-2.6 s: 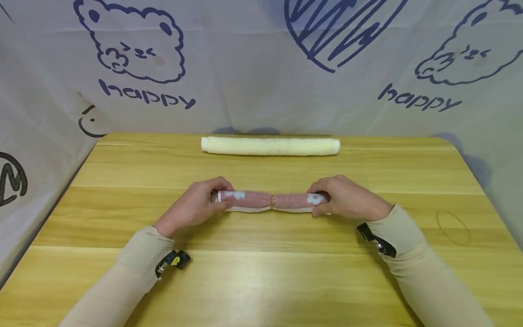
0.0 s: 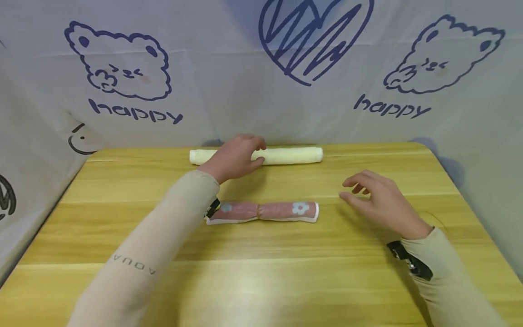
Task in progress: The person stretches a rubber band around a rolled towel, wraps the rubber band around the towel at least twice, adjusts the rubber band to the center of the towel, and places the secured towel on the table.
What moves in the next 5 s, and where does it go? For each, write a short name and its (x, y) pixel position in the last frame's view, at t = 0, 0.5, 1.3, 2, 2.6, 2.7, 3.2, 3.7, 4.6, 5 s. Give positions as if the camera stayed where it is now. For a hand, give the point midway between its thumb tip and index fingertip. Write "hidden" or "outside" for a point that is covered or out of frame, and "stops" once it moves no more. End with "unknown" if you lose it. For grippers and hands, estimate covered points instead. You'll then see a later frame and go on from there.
rolled pale yellow towel: (266, 156) (257, 156) (250, 156) (248, 157) (244, 153) (239, 155) (238, 144) (223, 150) (219, 217) (244, 226)
left hand: (263, 155) (281, 149) (289, 162) (286, 163) (275, 146) (271, 146) (242, 151) (229, 157) (246, 162) (257, 167)
right hand: (336, 191) (375, 198) (404, 214) (410, 220) (405, 215) (404, 214) (396, 206) (386, 206) (377, 214) (369, 212)

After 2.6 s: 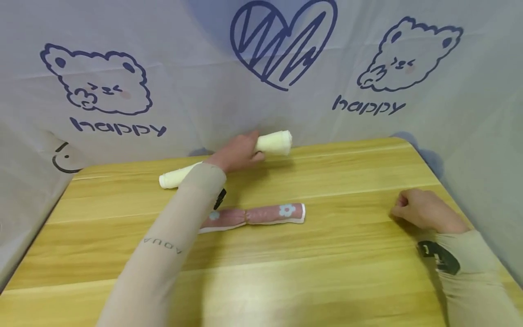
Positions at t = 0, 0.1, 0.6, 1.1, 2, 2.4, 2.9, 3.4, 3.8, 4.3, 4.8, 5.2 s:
rolled pale yellow towel: (229, 159) (223, 161) (221, 152) (204, 159) (197, 230) (218, 240) (238, 250) (237, 251) (236, 251) (236, 251) (240, 254) (239, 260)
thin yellow rubber band: hidden hidden hidden hidden hidden hidden hidden (308, 205) (284, 202) (272, 189) (276, 189) (263, 175)
left hand: (259, 151) (255, 151) (227, 157) (213, 164) (226, 168) (235, 172) (247, 180) (249, 188) (256, 196) (260, 198) (264, 205) (272, 213)
right hand: (388, 209) (387, 208) (379, 201) (370, 202) (361, 210) (353, 209) (342, 209) (315, 201) (293, 194) (278, 175) (272, 169) (271, 173)

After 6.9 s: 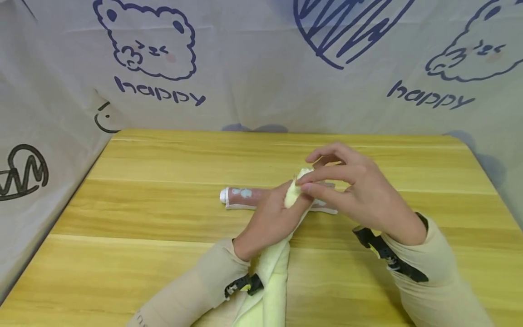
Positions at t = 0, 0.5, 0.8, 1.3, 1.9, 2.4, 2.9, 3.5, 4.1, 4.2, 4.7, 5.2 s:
rolled pale yellow towel: (275, 256) (276, 249) (277, 245) (279, 240) (276, 240) (271, 250) (269, 249) (273, 239) (276, 242) (277, 243) (284, 242) (286, 242)
thin yellow rubber band: (297, 180) (295, 177) (297, 174) (297, 175) (297, 177) (294, 181) (281, 187) (295, 182) stops
left hand: (311, 189) (295, 183) (292, 179) (291, 169) (297, 176) (304, 184) (296, 185) (286, 174) (296, 183) (299, 192) (302, 181) (305, 186)
right hand: (300, 187) (306, 184) (313, 185) (312, 195) (304, 185) (294, 188) (285, 194) (307, 193) (316, 191) stops

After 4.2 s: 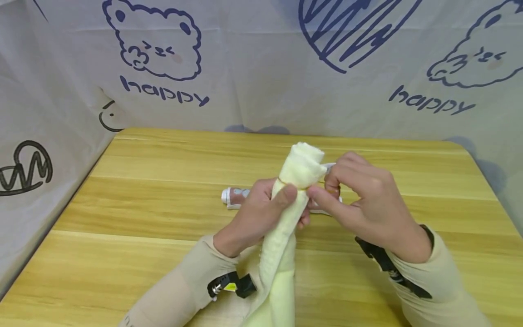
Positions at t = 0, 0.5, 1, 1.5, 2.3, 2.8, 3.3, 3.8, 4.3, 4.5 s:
rolled pale yellow towel: (279, 243) (286, 242) (287, 242) (284, 241) (284, 242) (285, 243) (277, 232) (274, 224) (280, 230) (283, 231)
thin yellow rubber band: (299, 188) (295, 184) (298, 184) (300, 182) (310, 192) (314, 192) (295, 175) (303, 194) (310, 199) (311, 191)
left hand: (302, 192) (305, 182) (307, 187) (302, 183) (306, 185) (303, 186) (277, 169) (266, 157) (280, 164) (283, 167)
right hand: (317, 192) (320, 191) (316, 192) (310, 201) (323, 214) (332, 204) (326, 196) (347, 231) (330, 236) (324, 226)

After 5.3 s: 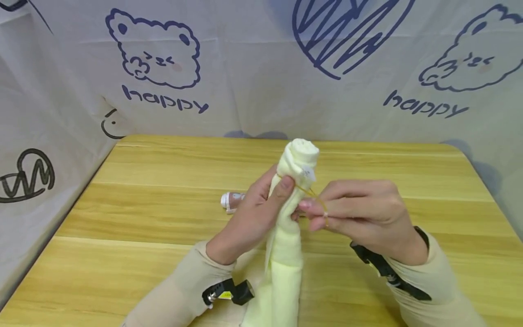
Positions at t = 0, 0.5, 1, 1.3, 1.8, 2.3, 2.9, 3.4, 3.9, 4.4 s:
rolled pale yellow towel: (285, 238) (286, 236) (282, 234) (283, 231) (276, 227) (281, 216) (291, 226) (281, 247) (267, 256) (267, 264)
thin yellow rubber band: (309, 193) (309, 186) (307, 173) (300, 168) (302, 189) (341, 134) (346, 176) (344, 186) (322, 205) (326, 206)
left hand: (295, 173) (288, 171) (278, 167) (279, 170) (266, 160) (255, 154) (287, 179) (305, 201) (309, 201) (314, 208)
right hand: (307, 219) (312, 211) (314, 190) (313, 190) (318, 238) (395, 177) (352, 162) (320, 187) (308, 208) (315, 211)

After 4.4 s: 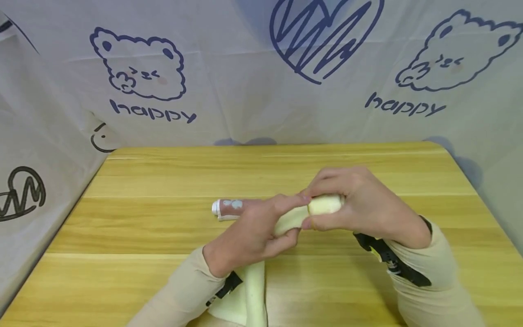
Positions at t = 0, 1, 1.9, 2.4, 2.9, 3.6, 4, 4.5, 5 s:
rolled pale yellow towel: (254, 267) (263, 247) (300, 243) (297, 245) (291, 243) (285, 244) (281, 241) stops
thin yellow rubber band: (309, 208) (287, 188) (305, 175) (302, 180) (297, 178) stops
left hand: (298, 210) (277, 185) (294, 174) (299, 180) (293, 180) (288, 178) (283, 172) (284, 171) (288, 174)
right hand: (299, 213) (313, 173) (313, 183) (310, 184) (303, 185) (308, 204) (296, 210) (316, 223) (318, 214)

